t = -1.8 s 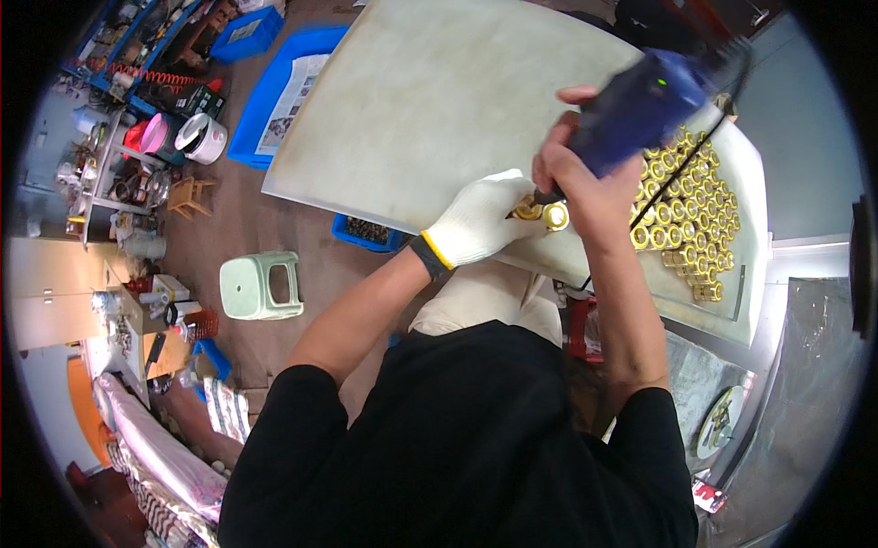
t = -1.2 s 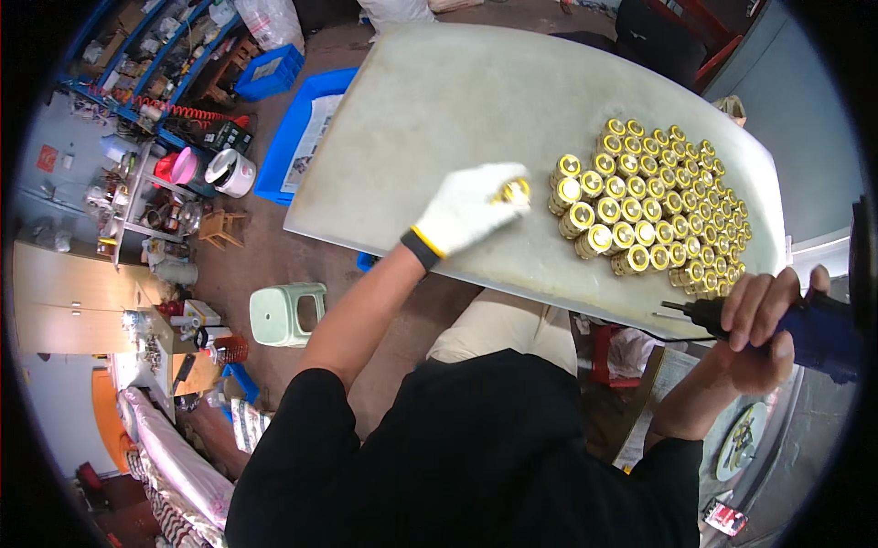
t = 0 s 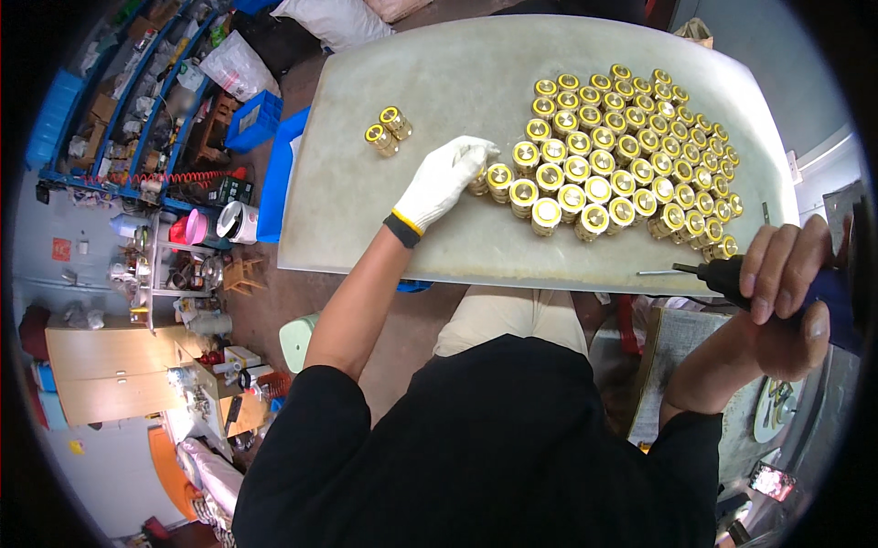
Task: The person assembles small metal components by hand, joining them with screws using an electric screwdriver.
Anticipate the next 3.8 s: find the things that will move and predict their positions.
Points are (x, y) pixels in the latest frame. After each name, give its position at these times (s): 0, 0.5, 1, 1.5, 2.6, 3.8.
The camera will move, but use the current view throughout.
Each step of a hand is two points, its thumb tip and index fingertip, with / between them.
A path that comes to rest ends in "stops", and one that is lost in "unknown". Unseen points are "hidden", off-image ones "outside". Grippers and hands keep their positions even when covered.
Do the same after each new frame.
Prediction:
blue electric screwdriver: (809, 290) (728, 198) (552, 90) (533, 87) (493, 96) (451, 103)
brass cylindrical fitting: (477, 181) (465, 203) (491, 204) (493, 204) (505, 204) (504, 204)
brass cylindrical fitting: (499, 182) (491, 196) (523, 198) (523, 198) hidden (477, 214)
left hand: (483, 149)/(492, 151) (500, 209)/(496, 180) (509, 217)/(499, 184) (511, 218)/(503, 186) (514, 212)/(502, 198) (499, 224)/(481, 208)
right hand: (815, 330)/(838, 203) (635, 206)/(650, 108) (486, 125)/(492, 81) (480, 133)/(471, 87) (451, 165)/(434, 118) (407, 169)/(406, 131)

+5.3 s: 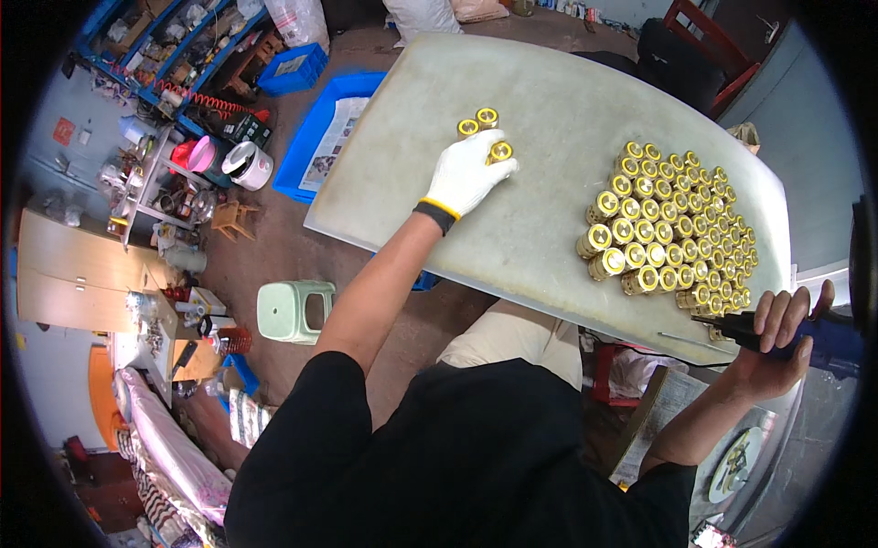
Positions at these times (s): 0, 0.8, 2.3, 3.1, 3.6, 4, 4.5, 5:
blue electric screwdriver: (809, 341) (811, 395) (724, 227) (708, 224) (701, 210) (697, 214) (690, 209) (654, 199)
brass cylindrical fitting: (594, 241) (592, 237) (614, 272) stops
brass cylindrical fitting: (608, 263) (608, 263) (608, 263) (608, 263) (608, 263) (585, 273) stops
left hand: (515, 166)/(500, 136) (591, 237)/(586, 212) (619, 290)/(614, 257) (620, 285)/(604, 270) (609, 290)/(606, 262) (595, 292)/(596, 259) (597, 290)/(600, 260) (601, 284)/(593, 264)

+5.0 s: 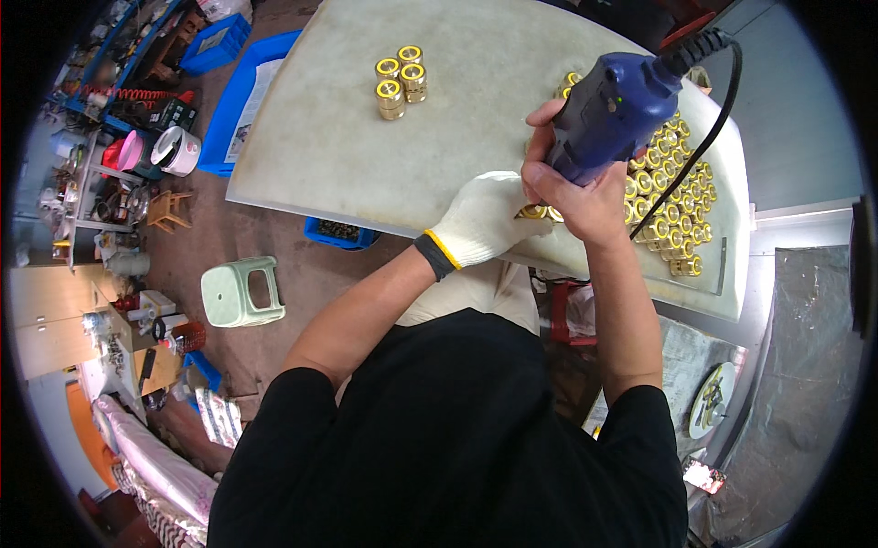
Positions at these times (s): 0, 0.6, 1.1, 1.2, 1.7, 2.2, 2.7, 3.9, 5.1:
blue electric screwdriver: (606, 121) (740, 252) (792, 332) (792, 327) (772, 315) (774, 325) (795, 333) (793, 312) (619, 111)
brass cylindrical fitting: (561, 209) (561, 209) (488, 136) (458, 108) (450, 110) (443, 61) (436, 48) stops
brass cylindrical fitting: (531, 211) (531, 212) (482, 168) (472, 160) (424, 122) (420, 71) stops
brass cylindrical fitting: hidden hidden (547, 139) (547, 139) (547, 139) (547, 139) (547, 139) (498, 171) (494, 195)
brass cylindrical fitting: hidden hidden hidden hidden (556, 118) (556, 118) (550, 115) (509, 152) hidden
brass cylindrical fitting: hidden hidden hidden hidden hidden (573, 141) (573, 141) (537, 170) hidden
left hand: (549, 220)/(538, 198) (552, 233)/(547, 181) (498, 150)/(490, 119) (474, 126)/(462, 98) (446, 180)/(446, 137) (449, 115)/(443, 81) (553, 91)/(545, 97) (558, 142)/(533, 155) (494, 215)/(496, 187)
right hand: (524, 171)/(532, 117) (632, 231)/(675, 168) (772, 350)/(804, 279) (775, 345)/(803, 275) (783, 343)/(774, 320) (778, 359)/(802, 289) (788, 359)/(823, 289) (768, 335)/(801, 248) (532, 131)/(539, 81)

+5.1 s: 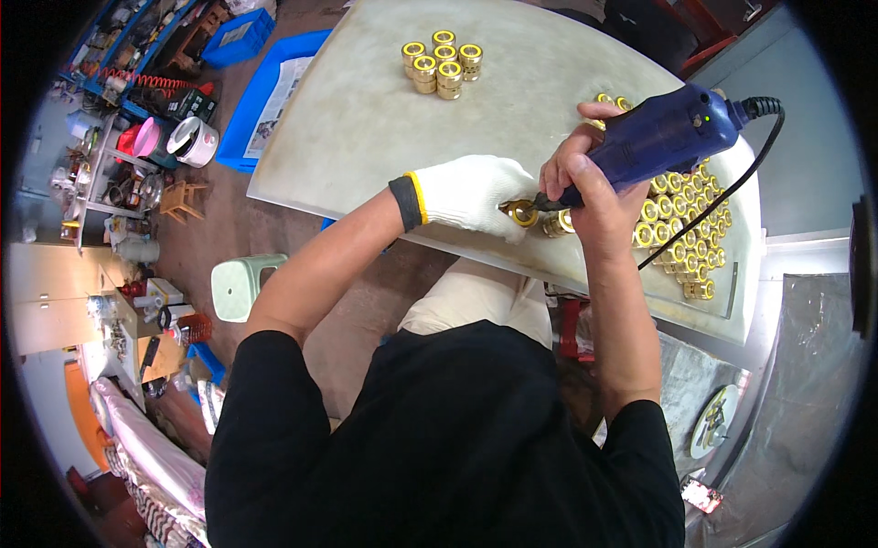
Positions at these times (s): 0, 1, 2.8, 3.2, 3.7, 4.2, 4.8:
blue electric screwdriver: (652, 141) (620, 129) (581, 109) (684, 145) (765, 273) (790, 309) (777, 304)
brass cylindrical fitting: (521, 212) (524, 216) (521, 216) (521, 216) (462, 127) (437, 91) (437, 91)
brass cylindrical fitting: hidden hidden (498, 203) (492, 204) (444, 148) (399, 99) (408, 86)
left hand: (520, 232)/(523, 205) (516, 230)/(520, 210) (509, 227)/(504, 196) (511, 236)/(518, 184) (472, 148)/(475, 117) (420, 147)/(414, 119) (549, 223)/(536, 144)
right hand: (569, 156)/(577, 105) (535, 172)/(538, 113) (487, 145)/(504, 111) (602, 141)/(621, 86) (741, 262)/(757, 201) (771, 297)/(787, 241) (746, 290)/(769, 229)

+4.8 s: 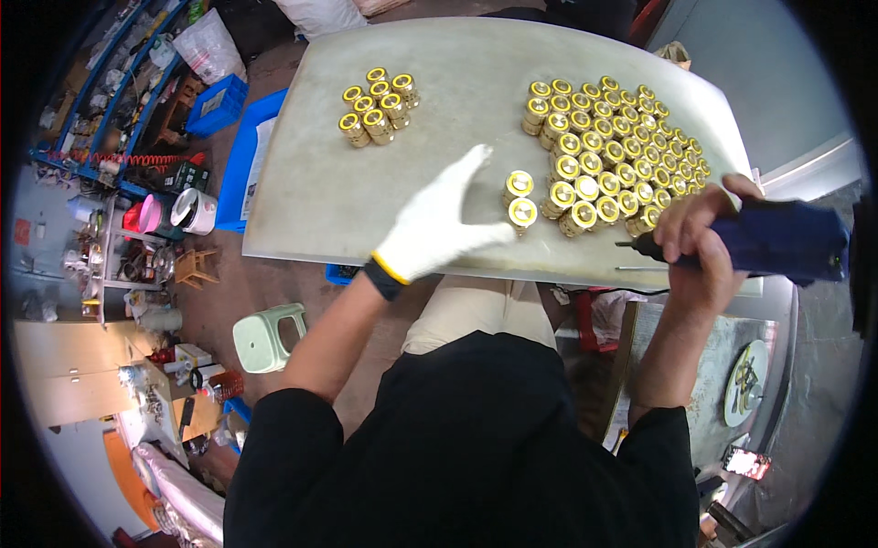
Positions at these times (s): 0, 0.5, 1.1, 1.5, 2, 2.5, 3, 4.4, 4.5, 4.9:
blue electric screwdriver: (755, 241) (731, 204) (610, 99) (609, 93) (555, 83) (569, 82) (559, 84) (730, 236) (738, 244) (787, 275)
brass cylindrical fitting: (521, 216) (486, 197) (521, 186) (522, 185) (523, 186) (524, 185) (519, 190) (524, 190) (515, 188) (408, 137)
brass cylindrical fitting: (519, 188) (519, 188) hidden hidden hidden hidden (489, 192) hidden hidden hidden
left hand: (503, 224)/(477, 152) (499, 214)/(471, 149) (533, 201)/(522, 169) (536, 201)/(518, 170) (532, 198)/(516, 187) (534, 199)/(517, 185) (510, 209)/(502, 174) (528, 205)/(527, 167) (524, 200)/(523, 166) (420, 147)/(412, 114)
right hand: (707, 235)/(724, 161) (655, 199)/(673, 140) (541, 112)/(555, 79) (540, 108)/(551, 78) (493, 132)/(506, 96) (512, 131)/(505, 82) (490, 126)/(489, 75) (665, 224)/(687, 155) (677, 241)/(697, 169) (750, 271)/(763, 205)

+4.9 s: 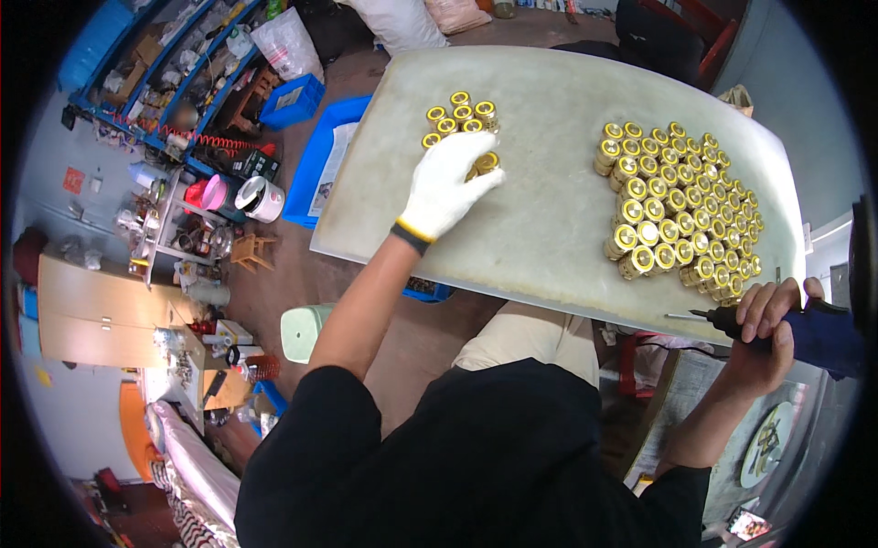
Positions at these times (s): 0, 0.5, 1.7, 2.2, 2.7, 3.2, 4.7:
blue electric screwdriver: (816, 334) (813, 347) (808, 328) (729, 209) (709, 189) (681, 190) (668, 172)
brass cylindrical fitting: (620, 241) (620, 241) (607, 257) stops
brass cylindrical fitting: (637, 263) (637, 263) (637, 263) (637, 263) (637, 263) (637, 263) (587, 249)
left hand: (496, 175)/(491, 142) (511, 214)/(503, 178) (632, 228)/(628, 208) (613, 280)/(619, 236) (615, 278)/(610, 250) (619, 272)/(610, 248) (597, 271)/(594, 241)
right hand: (783, 328)/(804, 263) (792, 341)/(813, 277) (776, 324)/(795, 259) (665, 206)/(683, 169) (640, 199)/(658, 163) (608, 219)/(622, 183) (605, 207)/(602, 155)

